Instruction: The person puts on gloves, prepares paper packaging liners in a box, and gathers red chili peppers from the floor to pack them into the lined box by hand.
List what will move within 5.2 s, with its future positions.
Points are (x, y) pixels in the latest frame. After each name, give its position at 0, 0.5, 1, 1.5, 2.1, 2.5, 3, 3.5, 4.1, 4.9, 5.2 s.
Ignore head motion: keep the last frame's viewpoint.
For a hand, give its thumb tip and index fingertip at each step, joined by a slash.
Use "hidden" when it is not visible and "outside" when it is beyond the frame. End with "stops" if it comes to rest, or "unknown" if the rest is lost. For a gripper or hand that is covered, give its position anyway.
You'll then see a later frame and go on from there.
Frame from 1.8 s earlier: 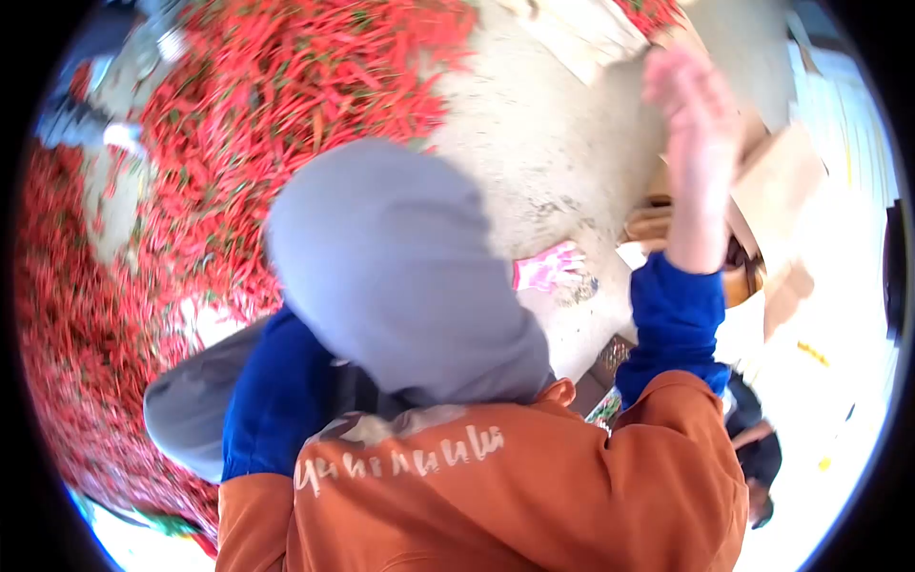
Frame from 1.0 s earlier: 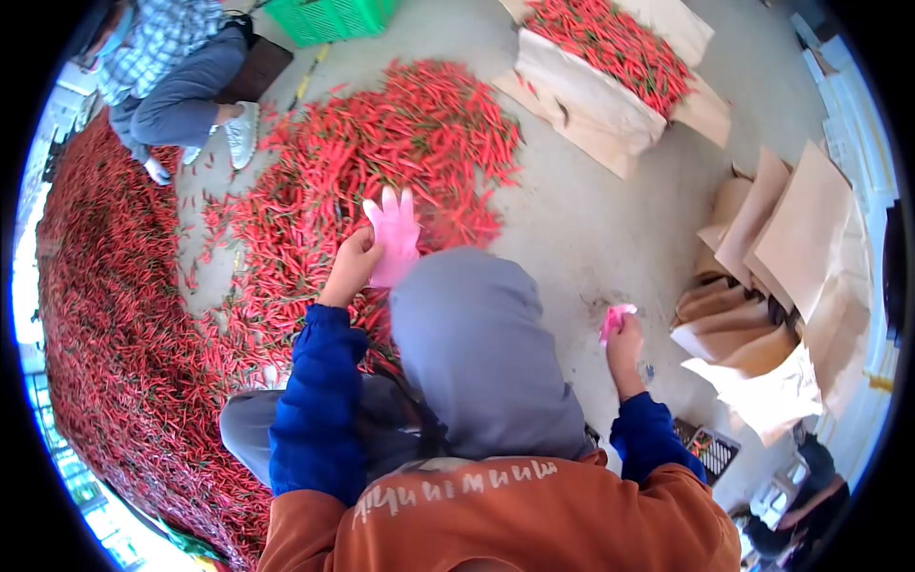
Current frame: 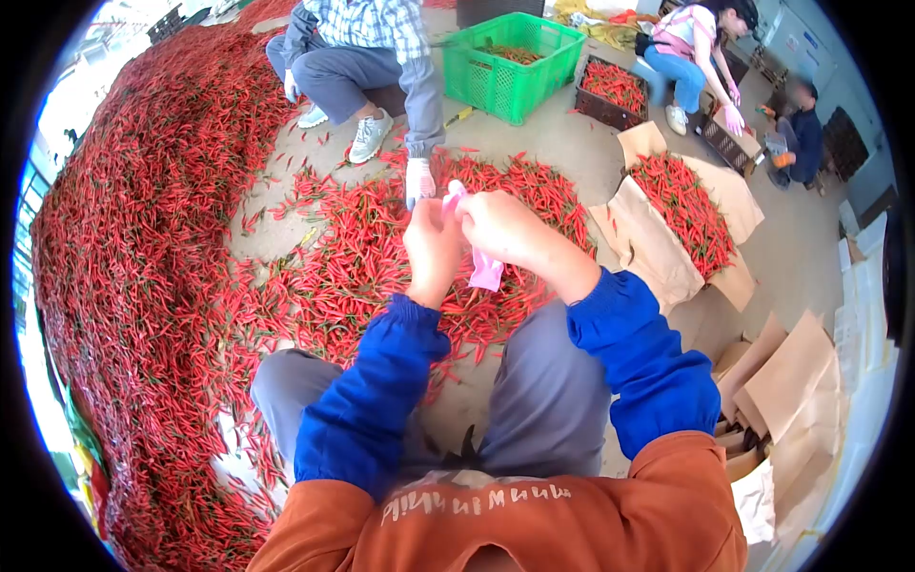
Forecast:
pink rubber glove: (455, 203) (450, 200) (440, 203) (445, 187) (500, 157) (522, 164) (474, 177) (476, 171) (489, 159) (523, 167) (498, 178)
left hand: (450, 207)/(445, 212) (455, 220)/(455, 219) (416, 192)/(417, 197) (485, 210)/(480, 218) (543, 223)/(538, 226) (539, 235)/(534, 229) (423, 173)/(421, 168) (407, 176)/(414, 176) (505, 218)/(503, 204) (536, 252)/(537, 236) (497, 216)/(492, 196)
right hand: (466, 221)/(465, 221) (467, 188)/(454, 192) (450, 200)/(445, 198) (435, 177)/(421, 183) (516, 107)/(439, 137) (516, 108)/(470, 117) (455, 146)/(423, 144) (479, 108)/(411, 112) (483, 116)/(465, 112) (498, 124)/(494, 103) (462, 177)/(465, 157)

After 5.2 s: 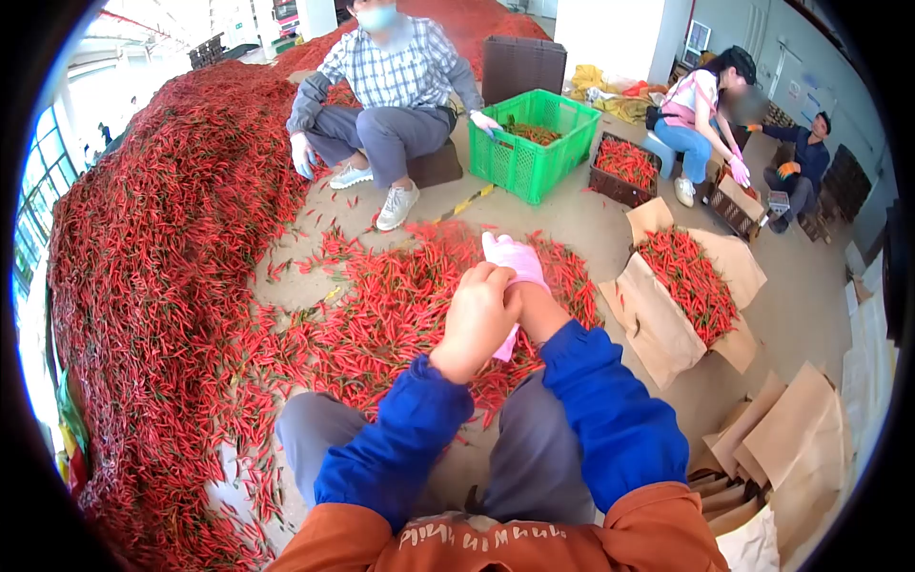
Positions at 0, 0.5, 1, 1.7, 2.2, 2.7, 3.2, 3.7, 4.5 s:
pink rubber glove: (516, 262) (512, 274) (515, 277) (532, 260) (565, 257) (561, 261) (552, 267) (582, 263) (602, 258)
left hand: (514, 293)/(511, 277) (488, 292)/(490, 291) (508, 309)/(504, 296) (554, 336)/(570, 321) (567, 316)/(575, 302) (565, 306)/(561, 309) (559, 318)/(551, 331) (557, 326)/(562, 320) (564, 356)/(568, 365)
right hand: (484, 257)/(488, 239) (488, 289)/(492, 284) (481, 289)/(491, 267) (499, 229)/(509, 214) (537, 210)/(536, 209) (522, 216)/(519, 211) (519, 210)/(519, 215) (599, 205)/(572, 194) (640, 207)/(600, 170)

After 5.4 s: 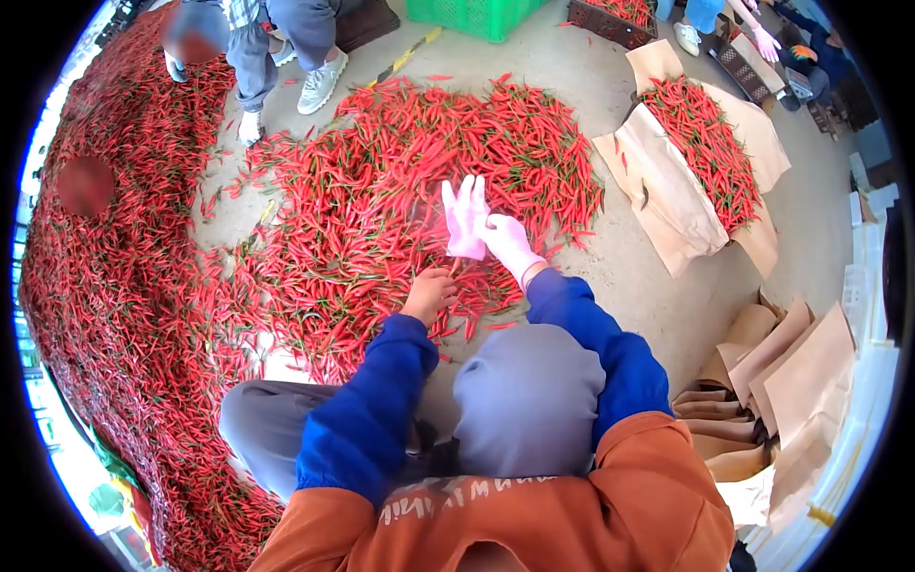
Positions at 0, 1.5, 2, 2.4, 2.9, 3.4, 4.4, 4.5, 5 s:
pink rubber glove: (465, 219) (467, 249) (472, 274) (477, 269) (485, 233) (470, 251) (427, 224) (431, 229) (429, 211)
left hand: (445, 273)/(447, 269) (472, 253)/(470, 255) (469, 268)/(469, 264) (460, 266)/(444, 263) (437, 224)/(456, 218) (465, 224)/(482, 228) (403, 157)/(436, 118) (407, 166)/(417, 130) (383, 115)/(412, 93)
right hand: (474, 227)/(482, 230) (470, 285)/(468, 257) (475, 290)/(466, 256) (496, 260)/(499, 248) (455, 290)/(453, 280) (458, 304)/(458, 294) (416, 338)/(409, 325) (408, 343)/(402, 332) (419, 333)/(416, 317)

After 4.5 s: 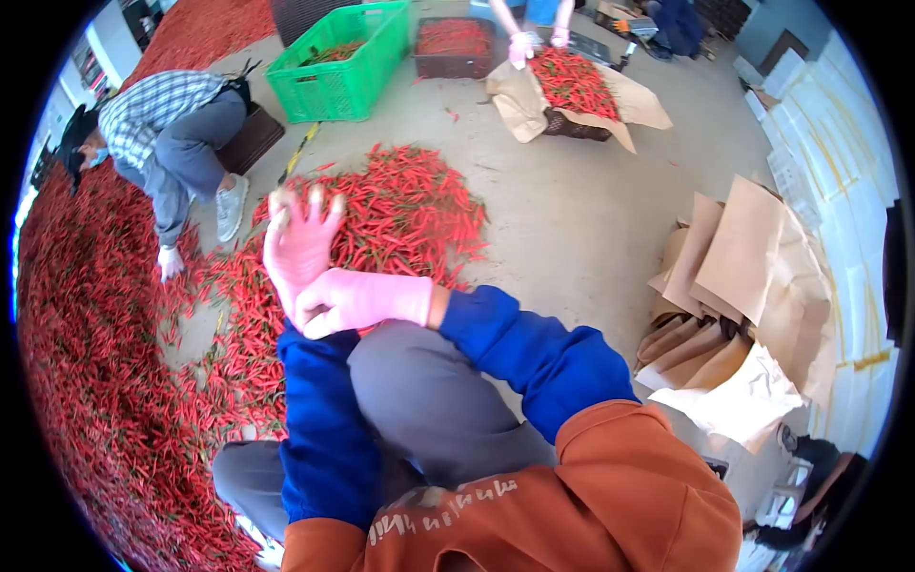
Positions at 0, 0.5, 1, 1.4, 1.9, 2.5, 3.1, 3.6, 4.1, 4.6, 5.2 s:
pink rubber glove: (300, 250) (292, 239) (316, 233) (303, 241) (336, 210) (352, 229) (263, 311) hidden hidden hidden hidden
dark crate lined with brown paper: (768, 275) (768, 275) (768, 275) (768, 275) (768, 275) (768, 275) (768, 275) (768, 275) (789, 299) (784, 291) (786, 284)
left hand: (281, 221)/(283, 199) (265, 199)/(281, 180) (247, 209)/(281, 150) (262, 187)/(287, 135) (365, 194)/(354, 173) (327, 171)/(348, 148) (164, 269)/(161, 223) (311, 199)/(347, 172) (332, 201)/(349, 194) (295, 228)/(313, 216) (308, 230)/(320, 222)
right hand: (311, 332)/(308, 329) (308, 314)/(310, 311) (357, 288)/(354, 278) (362, 317)/(367, 308) (346, 264)/(346, 225) (314, 354)/(315, 338) (356, 401)/(362, 389) (598, 291)/(606, 267) (780, 359)/(776, 362) (772, 344)/(769, 350) (765, 344)/(767, 344)

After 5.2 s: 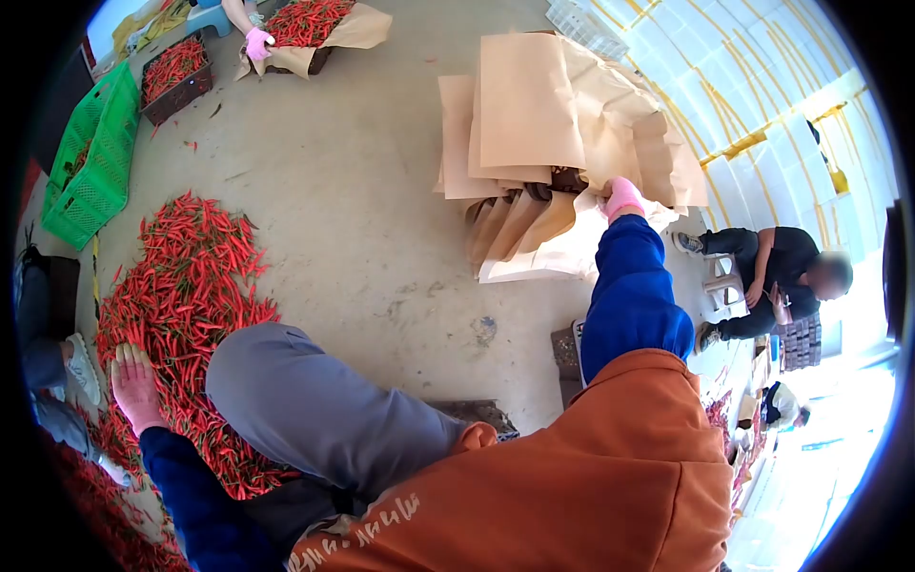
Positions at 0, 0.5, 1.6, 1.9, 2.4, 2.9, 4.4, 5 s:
dark crate lined with brown paper: (589, 117) (608, 114) (662, 95) (523, 45) (303, 108) (310, 180) (306, 162) (306, 162)
bunch of red chili peppers: hidden hidden hidden hidden hidden hidden (178, 332) (158, 334)
left hand: (114, 362)/(119, 345) (116, 361)/(123, 346) (121, 375)/(127, 358) (115, 383)/(122, 367) (113, 411)/(117, 395) (126, 404)/(131, 392) (150, 420)/(159, 444) (135, 364)/(144, 383)
right hand: (597, 184)/(600, 184) (642, 172)/(638, 175) (752, 167)/(740, 159) (651, 76)/(640, 79) (379, 83)/(389, 81) (375, 153)/(375, 146) (184, 220)/(209, 204) (154, 297)/(161, 290)

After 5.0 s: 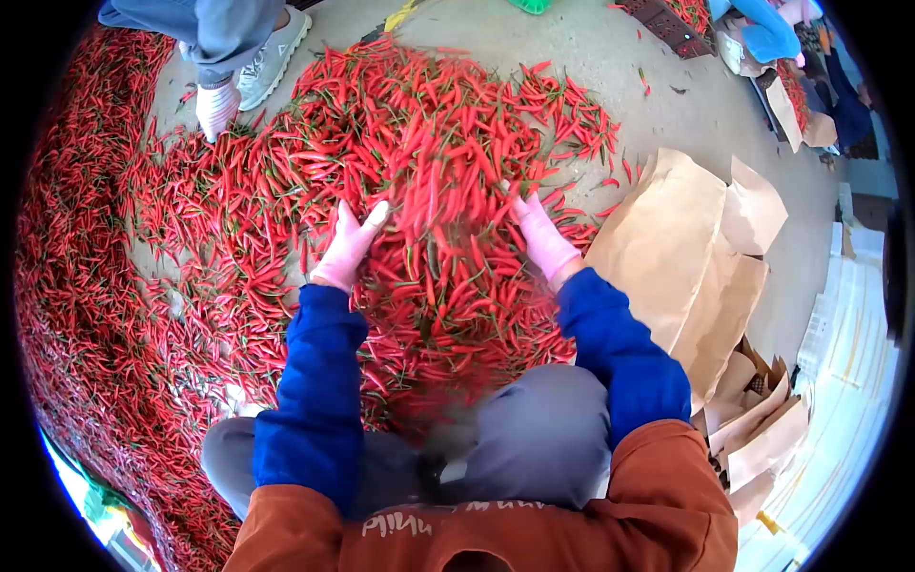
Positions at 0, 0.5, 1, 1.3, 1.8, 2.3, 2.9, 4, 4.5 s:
bunch of red chili peppers: (440, 193) (443, 189) (438, 179) (436, 186) (403, 186) (419, 184) (720, 226) (709, 293) (709, 293)
left hand: (387, 205)/(350, 203) (365, 203)/(331, 201) (411, 186)/(369, 164) (418, 201)/(387, 178) (363, 227)/(346, 186) (368, 263)/(345, 190) (735, 297)/(747, 231) (684, 141)/(678, 102) (267, 362)/(251, 386)
right hand: (509, 185)/(516, 181) (515, 202)/(516, 196) (501, 197)/(482, 189) (487, 237)/(499, 189) (488, 215)/(491, 187) (547, 227)/(526, 194) (758, 333)/(768, 290) (703, 352)/(712, 350) (566, 205)/(592, 181)

